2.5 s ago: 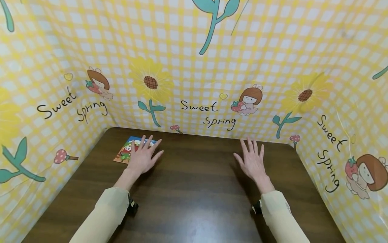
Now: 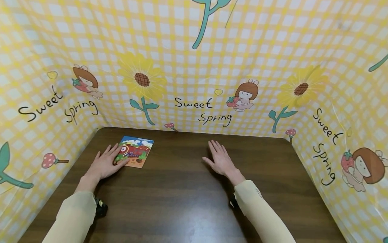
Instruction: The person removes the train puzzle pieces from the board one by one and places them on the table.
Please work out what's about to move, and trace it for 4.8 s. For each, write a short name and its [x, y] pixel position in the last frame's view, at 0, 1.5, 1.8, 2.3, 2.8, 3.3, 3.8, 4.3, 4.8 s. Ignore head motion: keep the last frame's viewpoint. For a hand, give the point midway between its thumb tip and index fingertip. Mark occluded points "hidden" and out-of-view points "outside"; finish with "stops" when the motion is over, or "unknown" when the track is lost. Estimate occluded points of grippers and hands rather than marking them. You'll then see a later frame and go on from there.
colorful train puzzle board: hidden [149, 156] [155, 157] [158, 158] [166, 159] [176, 160] [180, 160] stops
red and white puzzle piece: hidden [158, 150] [164, 152] [167, 152] [175, 153] [185, 154] [189, 154] stops
blue, white and green puzzle piece: hidden [151, 148] [157, 149] [159, 149] [167, 151] [177, 152] [181, 152] stops
blue, green and yellow puzzle piece: hidden [142, 148] [148, 149] [151, 149] [159, 151] [168, 151] [173, 152] stops
right hand: [199, 149] [163, 158] [164, 160] [165, 160] [173, 161] unknown

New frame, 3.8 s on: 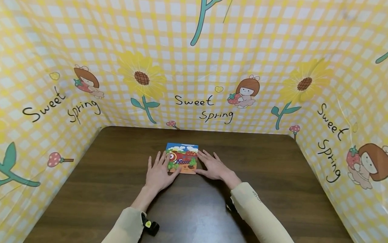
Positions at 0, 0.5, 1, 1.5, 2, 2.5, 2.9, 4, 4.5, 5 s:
red and white puzzle piece: [190, 152] [191, 152] [191, 151] [191, 151] [191, 151] [192, 150] [192, 150] [193, 149] [207, 153] [220, 154]

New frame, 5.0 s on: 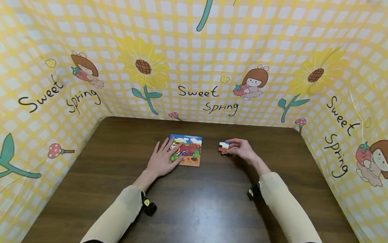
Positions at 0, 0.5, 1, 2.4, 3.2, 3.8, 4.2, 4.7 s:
red and white puzzle piece: [224, 148] [230, 148] [238, 147] [234, 147] stops
right hand: [219, 146] [226, 146] [233, 146] [228, 147] [224, 138] [198, 137] [188, 138] [184, 140]

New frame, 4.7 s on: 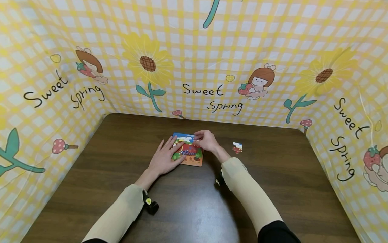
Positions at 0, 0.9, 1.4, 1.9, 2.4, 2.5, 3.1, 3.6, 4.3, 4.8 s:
blue, white and green puzzle piece: [189, 140] [189, 139] [189, 139] [189, 139] [189, 139] [189, 139] [196, 138] [210, 140] [220, 142] [223, 144]
right hand: [187, 138] [185, 140] [184, 139] [184, 140] [185, 139] [185, 139] [193, 138] [205, 140] [216, 143] [218, 144]

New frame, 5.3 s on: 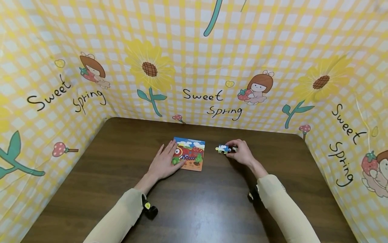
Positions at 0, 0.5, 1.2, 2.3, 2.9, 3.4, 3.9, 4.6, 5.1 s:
right hand: [219, 150] [219, 150] [206, 142] [180, 146] [178, 144] stops

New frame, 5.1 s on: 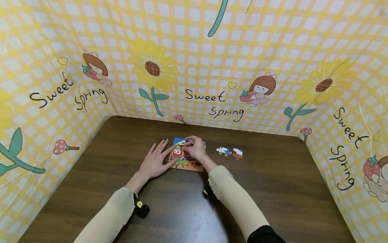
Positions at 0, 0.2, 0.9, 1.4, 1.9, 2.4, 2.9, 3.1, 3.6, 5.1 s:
blue, green and yellow puzzle piece: [181, 144] [182, 143] [199, 144] [209, 146] [214, 147] [215, 148] [214, 148] [213, 149] [212, 150] hidden
right hand: [177, 142] [179, 141] [196, 142] [206, 144] [210, 145] [211, 146] [211, 148] [210, 149] [201, 150] [188, 155]

